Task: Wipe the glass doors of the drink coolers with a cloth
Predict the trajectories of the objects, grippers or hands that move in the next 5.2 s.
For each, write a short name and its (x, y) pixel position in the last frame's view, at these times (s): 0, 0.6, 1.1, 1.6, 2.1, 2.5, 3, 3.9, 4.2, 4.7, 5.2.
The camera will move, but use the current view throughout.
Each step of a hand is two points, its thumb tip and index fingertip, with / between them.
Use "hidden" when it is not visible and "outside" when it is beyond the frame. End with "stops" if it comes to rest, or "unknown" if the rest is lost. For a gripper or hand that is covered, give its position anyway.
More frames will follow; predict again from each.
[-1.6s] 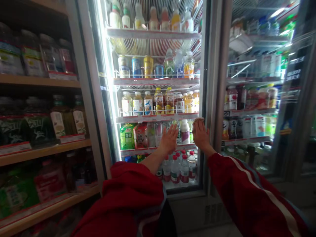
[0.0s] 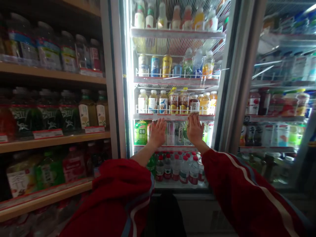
small light-colored cloth: (194, 117) (183, 116) (172, 116) (162, 117) (153, 118) (148, 117) (138, 116) (136, 118) (140, 124) (151, 122) (162, 125)
left hand: (164, 134)/(166, 123) (156, 134)/(157, 122) (151, 135)/(151, 123) (148, 135)/(149, 124) (140, 137)/(142, 126) (134, 138)/(135, 127) (128, 140)/(129, 128) (125, 141)/(127, 128) (130, 139)/(132, 127) (140, 138)/(142, 126) (154, 137)/(156, 126)
right hand: (189, 125)/(189, 116) (179, 125)/(180, 117) (170, 125)/(168, 117) (161, 126)/(157, 118) (154, 129)/(149, 120) (150, 127)/(144, 118) (141, 126)/(135, 118) (140, 127)/(131, 120) (144, 132)/(135, 125) (155, 132)/(147, 125) (164, 134)/(159, 126)

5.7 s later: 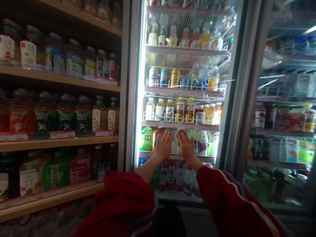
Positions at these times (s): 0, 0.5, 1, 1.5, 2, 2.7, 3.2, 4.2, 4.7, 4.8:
small light-colored cloth: (181, 134) (188, 135) (196, 135) (191, 135) (192, 135) (180, 136) (182, 134) (175, 141) (170, 141) (171, 137)
left hand: (169, 147)/(172, 137) (173, 149)/(176, 139) (173, 149)/(176, 139) (171, 149)/(174, 139) (171, 149)/(174, 139) (167, 148)/(170, 138) (166, 147)/(169, 138) (164, 149)/(167, 139) (161, 148)/(163, 138) (159, 148)/(161, 138)
right hand: (181, 143)/(177, 135) (188, 144)/(184, 136) (193, 144)/(192, 135) (190, 143)/(187, 135) (189, 144)/(187, 136) (180, 146)/(176, 138) (181, 143)/(178, 134) (177, 151)/(172, 142) (172, 151)/(166, 142) (172, 147)/(167, 138)

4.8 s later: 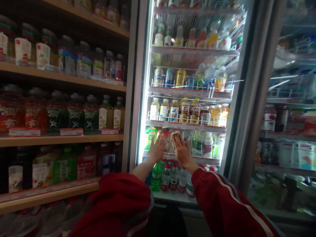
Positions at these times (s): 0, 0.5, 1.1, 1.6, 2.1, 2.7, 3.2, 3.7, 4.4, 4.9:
small light-colored cloth: (175, 137) (170, 134) (160, 138) (156, 140) (150, 138) (159, 132) (176, 133) (185, 141) (203, 141) (207, 146)
left hand: (163, 148)/(166, 138) (156, 148)/(159, 137) (148, 146)/(152, 136) (144, 145)/(148, 135) (139, 146)/(143, 136) (140, 147)/(144, 136) (162, 149)/(165, 138) (176, 151)/(180, 141) (186, 154)/(190, 145) (191, 158)/(196, 148)
right hand: (176, 147)/(171, 139) (170, 144)/(166, 135) (161, 147)/(156, 138) (156, 149)/(151, 141) (153, 147)/(145, 137) (160, 142)/(154, 133) (175, 144)/(172, 135) (185, 150)/(181, 140) (198, 149)/(197, 140) (202, 153)/(202, 144)

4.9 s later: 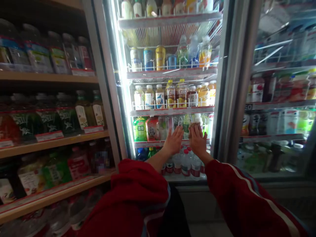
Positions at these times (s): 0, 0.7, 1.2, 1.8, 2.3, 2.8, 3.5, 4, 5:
small light-colored cloth: (195, 128) (170, 127) (153, 126) (145, 127) (153, 120) (163, 108) (159, 97) (157, 92) (151, 92)
left hand: (179, 142)/(183, 132) (157, 142)/(159, 133) (143, 148)/(144, 136) (138, 150)/(138, 138) (141, 135)/(142, 125) (145, 120)/(144, 110) (144, 120)/(143, 111) (135, 119)/(135, 110) (141, 101)/(137, 90)
right hand: (190, 136)/(190, 127) (170, 138)/(167, 128) (153, 136)/(149, 128) (147, 139)/(141, 129) (152, 129)/(149, 119) (162, 118)/(159, 110) (158, 106)/(154, 98) (154, 103)/(151, 93) (151, 103)/(147, 94)

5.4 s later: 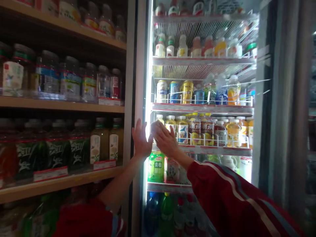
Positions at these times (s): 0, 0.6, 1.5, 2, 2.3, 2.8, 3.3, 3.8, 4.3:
small light-colored cloth: (157, 128) (183, 127) (212, 131) (235, 130) (226, 132) (266, 138) (249, 135) (233, 135) (219, 138)
left hand: (151, 135)/(147, 123) (175, 137)/(174, 125) (200, 145)/(200, 132) (198, 144)/(201, 131) (199, 143)/(201, 131) (199, 143)/(201, 131) (198, 143)/(201, 131) (195, 147)/(197, 136) (178, 145)/(178, 134)
right hand: (157, 137)/(151, 129) (184, 138)/(180, 127) (208, 142)/(207, 131) (226, 140)/(226, 129) (220, 142)/(217, 132) (254, 143)/(260, 134) (239, 143)/(244, 132) (223, 143)/(227, 132) (208, 148)/(212, 136)

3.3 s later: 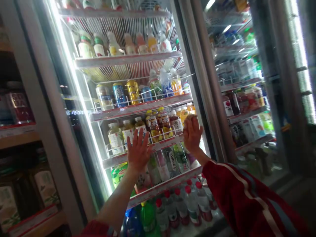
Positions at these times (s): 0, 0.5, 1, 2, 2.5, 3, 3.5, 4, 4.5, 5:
small light-colored cloth: (191, 121) (178, 125) (168, 132) (136, 155) (115, 165) (115, 176) (106, 180) (111, 174) (115, 163) (116, 165)
left hand: (152, 144)/(150, 132) (150, 149)/(149, 137) (132, 154)/(129, 142) (140, 166)/(139, 156) (125, 173)/(120, 162) (126, 183)/(121, 172) (117, 188)/(113, 176) (123, 181)/(117, 169) (127, 172)/(120, 161) (127, 172)/(121, 161)
right hand: (186, 130)/(187, 119) (173, 135)/(173, 124) (162, 144)/(162, 133) (152, 156)/(152, 143) (152, 155)/(150, 143) (152, 157)/(150, 145) (153, 157)/(150, 145) (152, 157)/(149, 144) (152, 159)/(149, 146) (152, 161)/(149, 148)

